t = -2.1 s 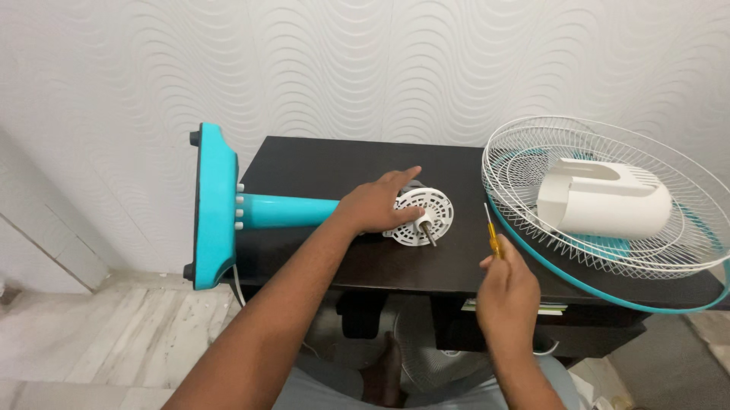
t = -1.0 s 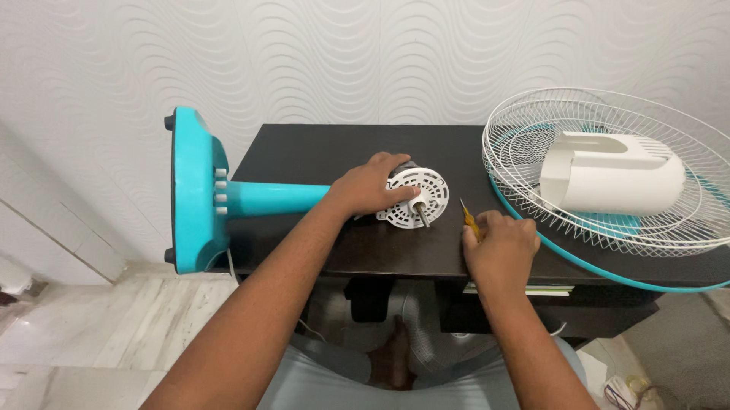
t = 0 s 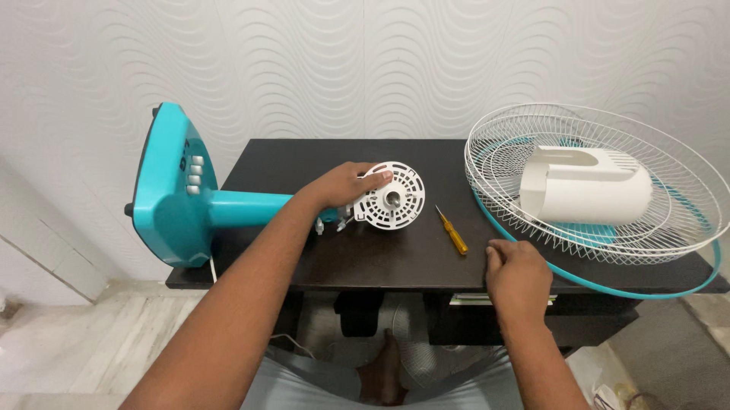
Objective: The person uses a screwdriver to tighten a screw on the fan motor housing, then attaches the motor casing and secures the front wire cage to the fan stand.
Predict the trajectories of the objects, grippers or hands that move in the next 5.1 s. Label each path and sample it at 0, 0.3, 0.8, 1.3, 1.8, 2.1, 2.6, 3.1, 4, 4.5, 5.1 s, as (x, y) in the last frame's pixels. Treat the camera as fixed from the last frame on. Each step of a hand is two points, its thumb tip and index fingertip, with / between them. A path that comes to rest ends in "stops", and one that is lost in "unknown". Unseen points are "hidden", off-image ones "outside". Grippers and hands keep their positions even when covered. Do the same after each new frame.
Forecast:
teal fan stand with motor: (268, 210) (268, 215) (274, 227) (275, 229) (276, 228) (276, 228) (277, 227) (277, 228) (274, 226) stops
left hand: (389, 176)/(386, 173) (392, 185)/(390, 180) (397, 187)/(395, 185) (398, 189)/(392, 184) (399, 191)/(389, 184) (399, 191)/(388, 183) (400, 191)/(388, 182) (401, 190)/(389, 182) (401, 188)/(392, 181) stops
right hand: (489, 248)/(493, 243) (473, 242)/(480, 242) (407, 228)/(411, 221) (404, 232)/(408, 224) (402, 230)/(405, 225) (400, 228)/(409, 227) (401, 234)/(410, 226) (402, 230)/(409, 230) stops

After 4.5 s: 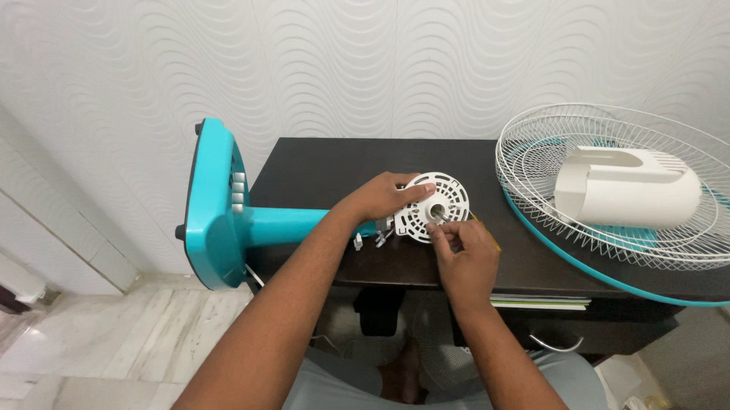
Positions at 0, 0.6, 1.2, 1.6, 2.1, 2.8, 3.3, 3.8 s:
yellow-handled screwdriver: (487, 233) (487, 233) (487, 233) (487, 233) (487, 233) (482, 237) (466, 255) (451, 256)
right hand: (430, 227)/(442, 232) (434, 229)/(444, 229) (435, 230)/(440, 226) (435, 231)/(439, 226) (434, 232)/(442, 233) (484, 247)/(493, 238) (482, 262)/(484, 250) (463, 265)/(470, 252)

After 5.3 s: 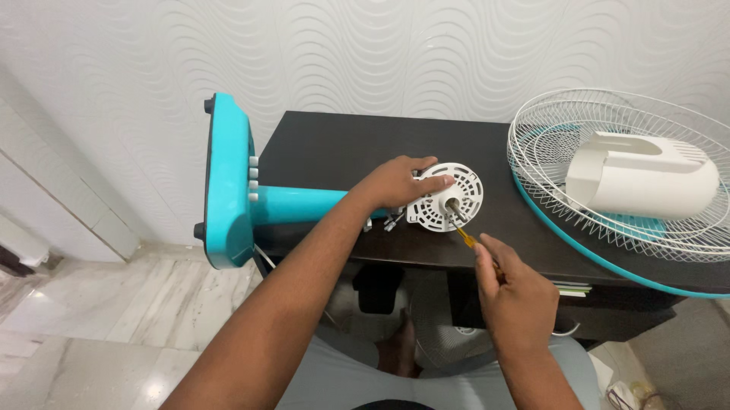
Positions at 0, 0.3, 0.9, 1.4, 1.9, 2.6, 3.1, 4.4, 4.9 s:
left hand: (451, 183)/(432, 161) (452, 182)/(432, 161) (453, 182)/(432, 159) (455, 184)/(434, 159) (454, 187)/(434, 159) (452, 194)/(435, 159) (452, 204)/(435, 159) stops
right hand: (478, 251)/(487, 239) (467, 257)/(476, 241) (469, 241)/(480, 244) (471, 246)/(481, 259) (466, 251)/(486, 252) (467, 254)/(483, 248) (472, 245)/(475, 257) (467, 264)/(476, 256) (462, 247)/(463, 257)

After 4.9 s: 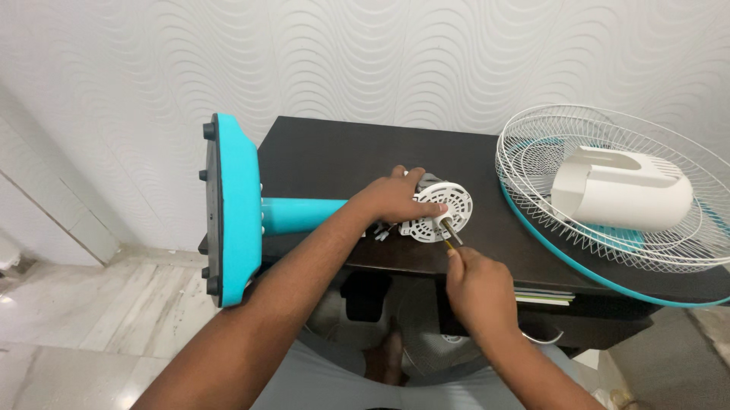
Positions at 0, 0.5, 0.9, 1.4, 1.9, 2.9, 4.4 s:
right hand: (453, 254)/(454, 264) (458, 253)/(472, 247) (453, 263)/(461, 252) (458, 247)/(446, 255) (463, 262)/(468, 253) (454, 247)/(447, 256) (457, 247)/(452, 254)

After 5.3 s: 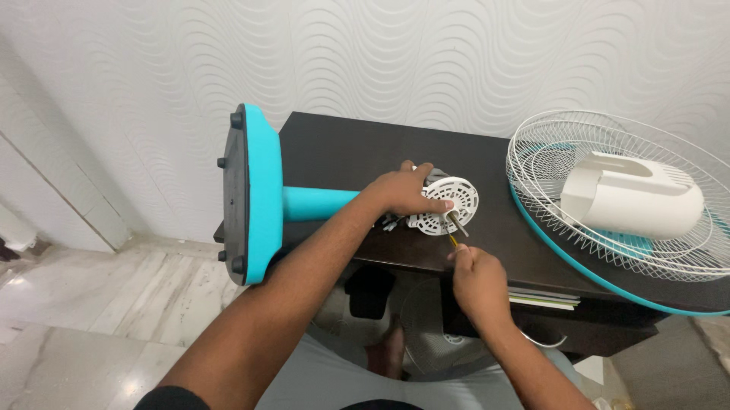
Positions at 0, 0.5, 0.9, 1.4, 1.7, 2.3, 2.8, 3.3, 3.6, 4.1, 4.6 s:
right hand: (461, 245)/(452, 258) (453, 253)/(466, 254) (457, 245)/(467, 258) (465, 240)/(457, 254) (465, 237)/(459, 250) (450, 247)/(458, 242) (460, 235)/(448, 242) (454, 244)/(457, 245) (451, 250)/(461, 241) (458, 235)/(450, 243) (456, 244)/(458, 247)

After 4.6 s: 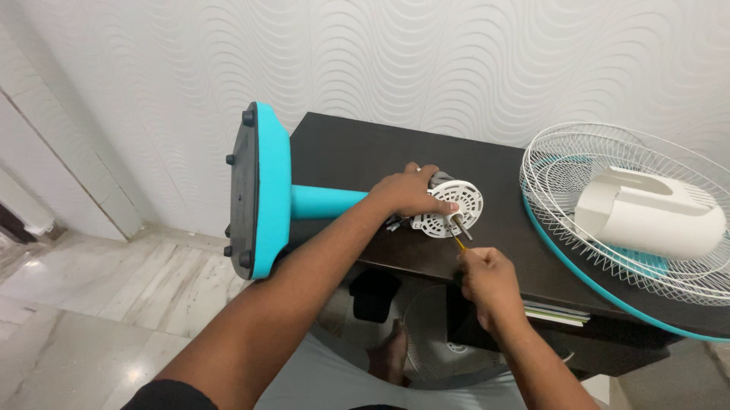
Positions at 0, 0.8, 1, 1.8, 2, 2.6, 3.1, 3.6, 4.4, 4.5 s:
right hand: (464, 252)/(466, 255) (469, 244)/(453, 250) (469, 248)/(459, 257) (462, 250)/(465, 251) (464, 247)/(457, 254) (471, 243)/(462, 251) (463, 254)/(467, 239) stops

